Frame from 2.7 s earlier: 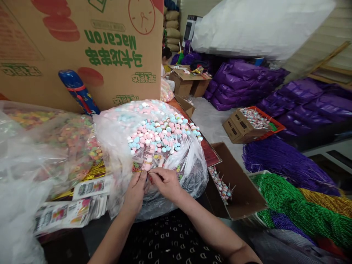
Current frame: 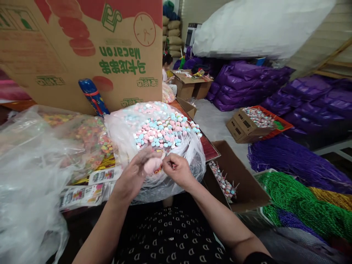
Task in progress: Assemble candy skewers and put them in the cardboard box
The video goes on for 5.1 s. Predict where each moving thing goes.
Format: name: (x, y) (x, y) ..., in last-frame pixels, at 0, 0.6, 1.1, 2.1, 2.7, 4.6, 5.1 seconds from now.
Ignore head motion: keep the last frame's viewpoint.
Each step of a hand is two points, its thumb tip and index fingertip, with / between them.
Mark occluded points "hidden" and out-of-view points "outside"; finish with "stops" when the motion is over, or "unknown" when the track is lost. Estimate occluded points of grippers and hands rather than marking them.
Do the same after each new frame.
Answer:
wrapped marshmallow skewer: (153, 165) (146, 160) (163, 159) (169, 173) (232, 171) hidden hidden
left hand: (145, 165)/(154, 154) (129, 149)/(142, 151) (164, 172)/(169, 175) (169, 177)/(169, 170) (163, 163)/(162, 160) (197, 166)/(206, 155) (197, 167)/(205, 158)
right hand: (164, 162)/(165, 168) (159, 167)/(155, 173) (168, 153)/(167, 161) (170, 170)/(171, 173) (231, 175)/(231, 181) unknown

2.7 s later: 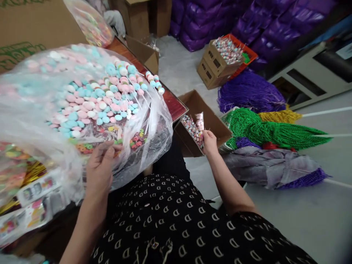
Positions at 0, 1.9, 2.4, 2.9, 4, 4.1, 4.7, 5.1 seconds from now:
open cardboard box of wrapped skewers: (199, 125) (199, 125) (199, 125) (199, 125) (199, 125) (199, 125) (210, 132) (212, 133)
left hand: (113, 147)/(112, 143) (165, 131)/(172, 115) (165, 132)/(172, 119) (165, 131)/(172, 119) (172, 126)/(171, 115) stops

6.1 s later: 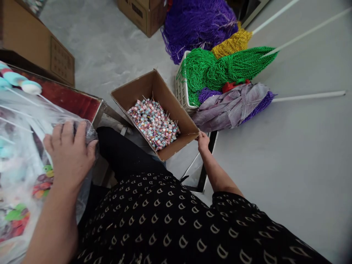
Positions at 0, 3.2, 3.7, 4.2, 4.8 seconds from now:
open cardboard box of wrapped skewers: (156, 114) (151, 126) stops
left hand: (98, 139)/(83, 121) (89, 160)/(91, 147) (33, 243)/(39, 226) (12, 246)/(20, 225) outside

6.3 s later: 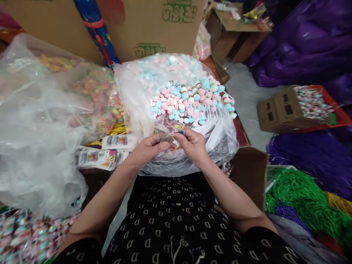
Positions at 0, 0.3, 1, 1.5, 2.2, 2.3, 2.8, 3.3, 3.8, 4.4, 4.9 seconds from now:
clear printed candy wrapper: (168, 139) (178, 137) (171, 128) (159, 126) (159, 125) (159, 128) (173, 136) (182, 142) (185, 143) stops
pastel marshmallow skewer: hidden hidden hidden hidden (186, 117) (185, 120) (217, 126) (198, 116) (195, 116) (195, 120) (225, 104)
left hand: (169, 144)/(170, 140) (175, 138)/(167, 145) (163, 128)/(160, 139) (151, 124)/(149, 134) (149, 122)/(146, 133) (151, 125)/(148, 136) (169, 138)/(168, 140) (179, 144)/(179, 144) (182, 144)/(180, 144) (182, 142)/(179, 142) (182, 144)/(178, 142)
right hand: (172, 133)/(181, 143) (185, 135)/(189, 145) (182, 120)/(184, 132) (190, 105)/(191, 106) (204, 122)/(200, 127) (211, 129)/(206, 133) (236, 141)/(227, 143) (221, 137)/(211, 139) (219, 138)/(209, 139) (219, 140)/(210, 141) (233, 137)/(221, 139)

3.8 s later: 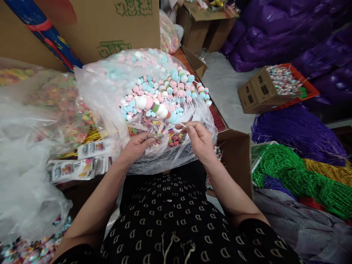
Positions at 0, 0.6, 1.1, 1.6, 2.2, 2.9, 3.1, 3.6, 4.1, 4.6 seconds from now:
clear printed candy wrapper: (162, 138) (164, 137) (162, 138) (164, 137) (165, 138) (168, 139) (168, 139) (154, 136) (162, 138) (166, 139)
pastel marshmallow skewer: (158, 109) (160, 113) (182, 92) (169, 102) (175, 100) (167, 105) (165, 106) (163, 117) stops
left hand: (157, 140)/(158, 140) (158, 137)/(158, 138) (157, 139)/(155, 138) (158, 140)/(156, 139) (159, 140)/(157, 139) (161, 143)/(161, 142) (162, 142)/(161, 142) (148, 136)/(147, 138) (158, 141)/(158, 141) (155, 139)/(152, 144)
right hand: (187, 127)/(180, 130) (188, 129)/(183, 131) (198, 124)/(191, 128) (195, 127)/(188, 130) (197, 127)/(189, 126) (191, 126)/(184, 126) (189, 127)/(182, 126) (179, 128)/(177, 131) (167, 134)/(169, 138) (184, 132)/(176, 133)

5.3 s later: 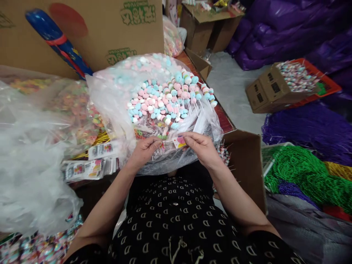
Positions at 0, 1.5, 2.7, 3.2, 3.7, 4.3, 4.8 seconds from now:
clear printed candy wrapper: (172, 144) (176, 150) (156, 136) (157, 132) (161, 134) (167, 138) (172, 143)
pastel marshmallow skewer: (164, 119) (164, 119) (165, 119) (184, 125) (191, 130) (188, 138) (178, 144)
left hand: (162, 142)/(162, 146) (170, 149)/(168, 152) (149, 136)/(144, 142) (150, 135)/(146, 141) (151, 134)/(147, 140) (159, 136)/(154, 141) (161, 133)/(162, 136)
right hand: (183, 138)/(178, 136) (178, 152)/(168, 149) (183, 132)/(181, 134) (203, 135)/(199, 135) (212, 140)/(208, 139) (211, 141)/(208, 141) (198, 149)/(194, 150)

